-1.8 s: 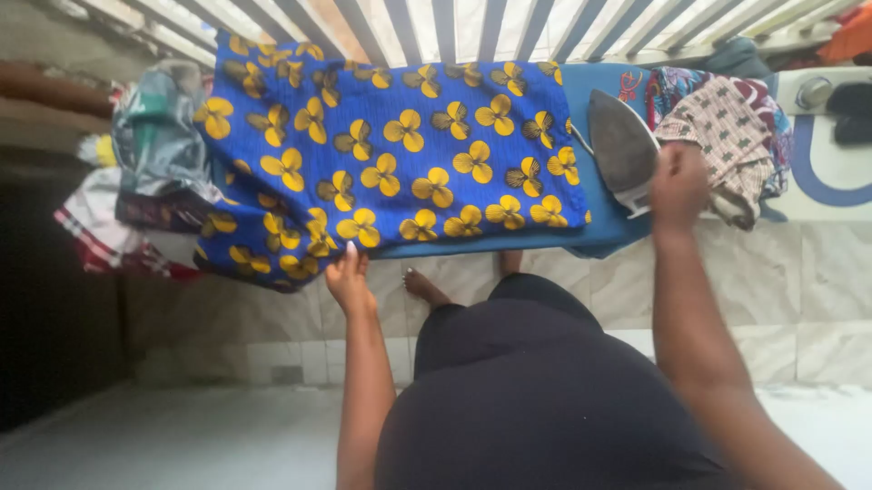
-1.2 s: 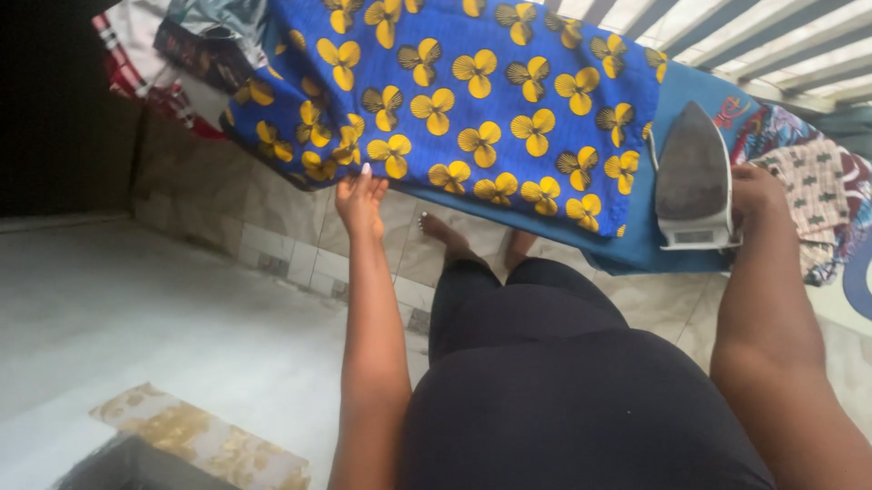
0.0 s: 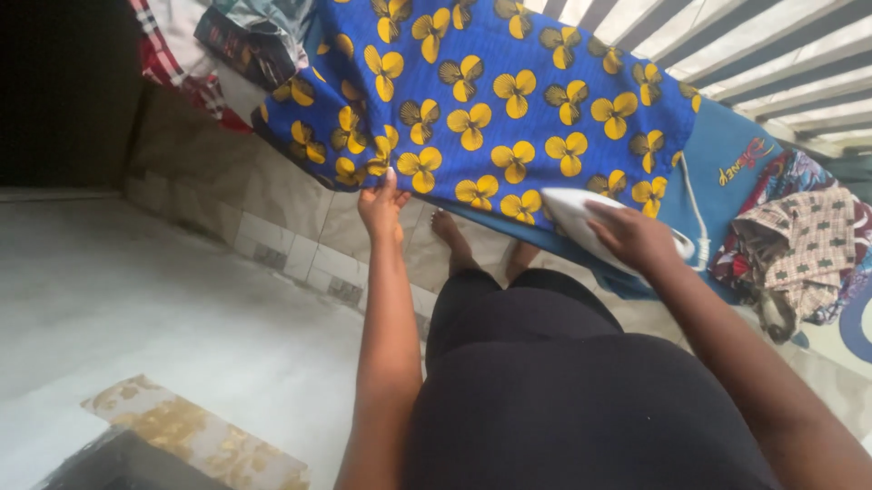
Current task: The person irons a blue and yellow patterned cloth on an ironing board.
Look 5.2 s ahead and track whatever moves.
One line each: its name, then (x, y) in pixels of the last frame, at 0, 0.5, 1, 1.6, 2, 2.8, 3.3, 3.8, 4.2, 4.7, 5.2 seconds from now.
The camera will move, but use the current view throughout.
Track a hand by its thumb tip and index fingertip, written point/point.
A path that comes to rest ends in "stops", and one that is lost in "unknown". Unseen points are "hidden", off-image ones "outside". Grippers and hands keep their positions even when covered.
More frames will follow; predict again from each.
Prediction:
white electric iron: (609, 229) (556, 200) (462, 166) (540, 191) (582, 211) (599, 191) (682, 229) (725, 206) (764, 191) (834, 86) (570, 167)
blue cloth with yellow flowers: (484, 116) (481, 110) (471, 100) (474, 95) (474, 92) (495, 89) (495, 89) (495, 89) (490, 107) (475, 113) (475, 113)
left hand: (389, 169)/(385, 165) (392, 170)/(389, 164) (390, 168)/(393, 172) (386, 164)/(390, 171) (384, 168)/(385, 174) (499, 196)/(464, 132) (535, 191)/(542, 153) (590, 211)/(604, 199) (596, 242)/(620, 230) (580, 270)/(613, 244) (564, 249)/(577, 222)
right hand: (592, 228)/(588, 204) (536, 208)/(524, 185) (440, 173)/(429, 149) (521, 177)/(525, 154) (578, 197)/(585, 176) (591, 167)/(598, 148) (681, 211)/(695, 192) (745, 192)/(761, 171) (786, 171)/(807, 142) (828, 89)/(856, 56) (555, 159)/(551, 135)

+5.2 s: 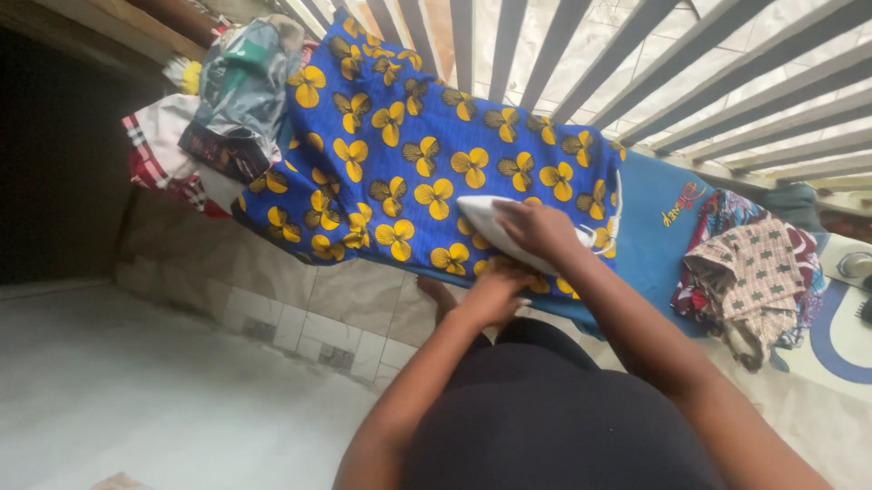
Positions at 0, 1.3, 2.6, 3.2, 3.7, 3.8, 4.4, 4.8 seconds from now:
white electric iron: (518, 230) (481, 150) (443, 181) (454, 185) (402, 161) (385, 150) (379, 184) (415, 221)
blue cloth with yellow flowers: (433, 170) (433, 170) (433, 170) (449, 178) (435, 188) (435, 189) (430, 162) (438, 171)
left hand: (524, 306)/(534, 278) (477, 299)/(482, 267) (401, 219)/(405, 205) (320, 113)/(293, 99) (284, 120)/(271, 115) (282, 127)/(270, 121) (286, 179)/(271, 165) (268, 189)/(261, 181)
right hand: (501, 226)/(496, 203) (463, 125)/(468, 107) (419, 162)/(419, 144) (433, 179)/(432, 160) (379, 154)/(381, 137) (361, 146)/(362, 130) (355, 183)/(353, 166) (396, 225)/(390, 205)

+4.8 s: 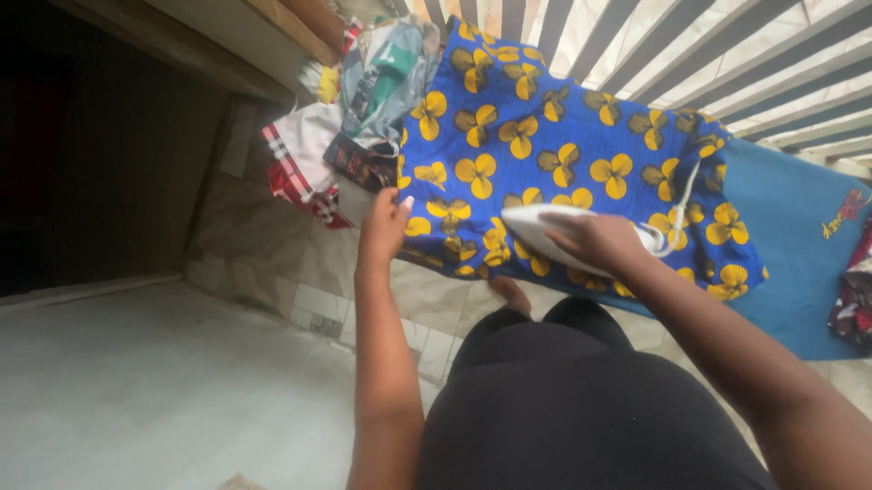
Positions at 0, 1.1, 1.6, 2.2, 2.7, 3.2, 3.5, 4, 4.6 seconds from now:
white electric iron: (572, 237) (617, 273) (670, 264) (725, 289) (867, 220) outside outside (818, 204) (781, 213)
blue cloth with yellow flowers: (565, 177) (567, 179) (567, 179) (567, 179) (567, 179) (561, 183) (583, 187) (595, 187) (595, 187)
left hand: (410, 202)/(398, 193) (425, 227)/(412, 217) (589, 263)/(560, 219) (593, 263)/(562, 218) (678, 296)/(692, 267) (743, 300)/(752, 282) (761, 300)/(767, 290) (758, 343)/(771, 323) (626, 294)/(629, 245)
right hand: (552, 241)/(541, 218) (587, 288)/(579, 263) (644, 249)/(646, 226) (707, 279)/(704, 252) outside outside outside (786, 212)/(792, 178) (785, 175)/(790, 159)

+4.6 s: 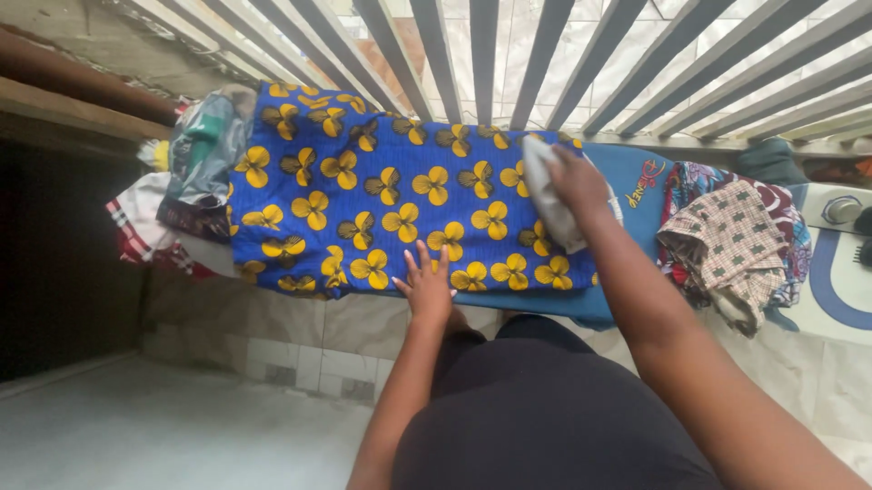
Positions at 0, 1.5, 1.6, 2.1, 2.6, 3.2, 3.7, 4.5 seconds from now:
white electric iron: (559, 193) (577, 211) (575, 236) (567, 248) (515, 265) (515, 269) (451, 272) (298, 242)
blue cloth with yellow flowers: (406, 201) (406, 201) (406, 201) (406, 201) (406, 201) (401, 199) (398, 200) (336, 215)
left hand: (454, 290)/(444, 245) (454, 285)/(444, 241) (453, 285)/(443, 241) (408, 267)/(404, 266) (367, 277)/(378, 280) (333, 284)/(344, 286) (300, 299)/(330, 285) (225, 277)/(219, 276)
right hand: (547, 160)/(555, 144) (562, 189)/(573, 166) (560, 222)/(565, 194) (550, 255)/(544, 239) (499, 278)/(491, 263) (501, 278)/(492, 261) (427, 276)/(425, 257) (269, 244)/(266, 225)

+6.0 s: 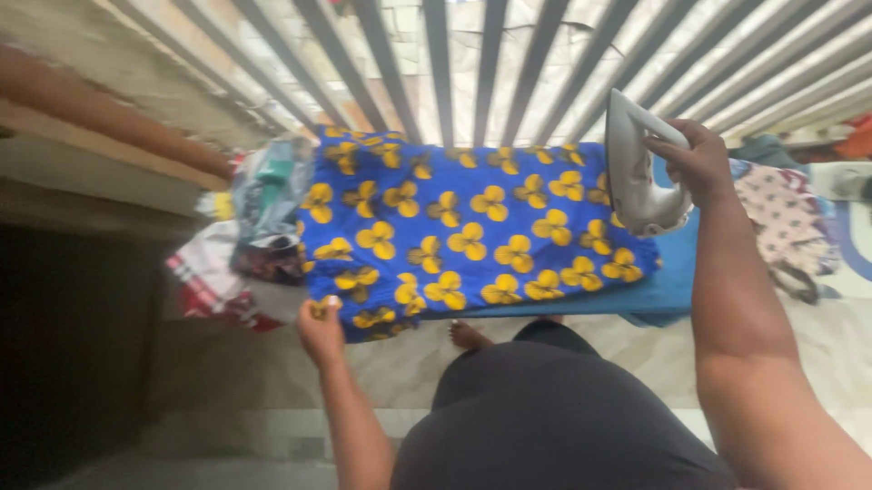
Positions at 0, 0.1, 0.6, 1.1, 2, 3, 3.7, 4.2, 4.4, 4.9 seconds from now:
white electric iron: (643, 166) (672, 168) (683, 209) (679, 213) (688, 213) stops
blue cloth with yellow flowers: (466, 229) (460, 227) (441, 230) (439, 226) (467, 225) (456, 284) (472, 240) (466, 232) stops
left hand: (336, 301)/(314, 301) (333, 297)/(314, 301) (343, 302)/(318, 303) (340, 302)/(321, 304) (307, 274)/(308, 280) (240, 411)/(252, 403) (326, 372)/(323, 366) (382, 305)/(379, 294) (448, 279)/(447, 269) (548, 242)/(547, 232)
right hand: (651, 142)/(656, 128) (683, 143)/(689, 138) (688, 177)/(689, 193) (703, 197)/(702, 183) (613, 249)/(615, 245) (684, 374)/(673, 346) (622, 360)/(627, 351) (738, 248)/(740, 240) (727, 231)/(727, 224) (693, 219)/(700, 219)

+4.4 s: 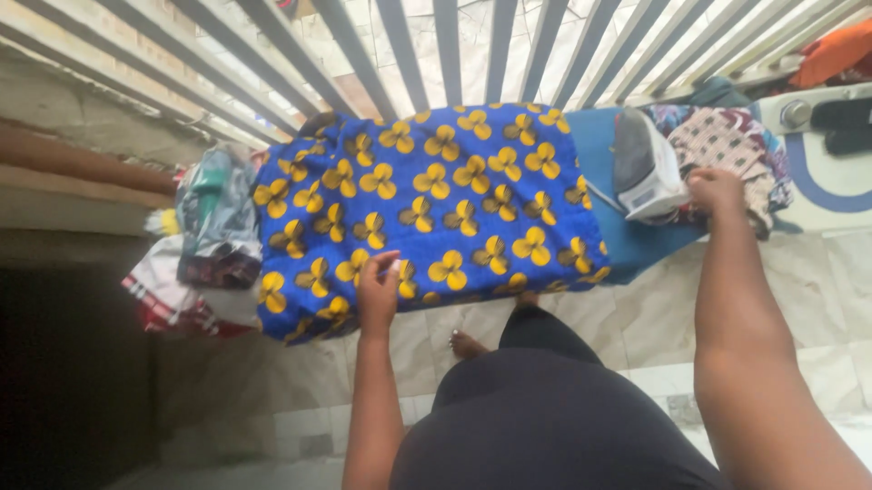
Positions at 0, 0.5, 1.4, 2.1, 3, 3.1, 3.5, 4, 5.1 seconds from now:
white electric iron: (647, 166) (645, 160) (804, 65) (711, 86) (524, 193) (515, 197) (396, 231) (384, 221) (341, 221)
blue cloth with yellow flowers: (429, 215) (429, 215) (429, 215) (429, 215) (429, 215) (429, 215) (429, 215) (429, 215) (400, 218)
left hand: (396, 263)/(395, 253) (493, 213)/(492, 203) (565, 106)/(569, 111) (427, 63)/(433, 66) (376, 292)/(345, 263) (375, 293)/(343, 263) (370, 288)/(346, 268) (345, 272)/(333, 267) (231, 208)/(224, 213)
right hand: (692, 180)/(692, 173) (654, 172)/(663, 171) (752, 148)/(770, 144) (674, 164)/(684, 154) (529, 180)/(527, 158) (519, 179)/(518, 157) (403, 226)/(394, 204) (380, 197)/(383, 177) (357, 216)/(355, 195)

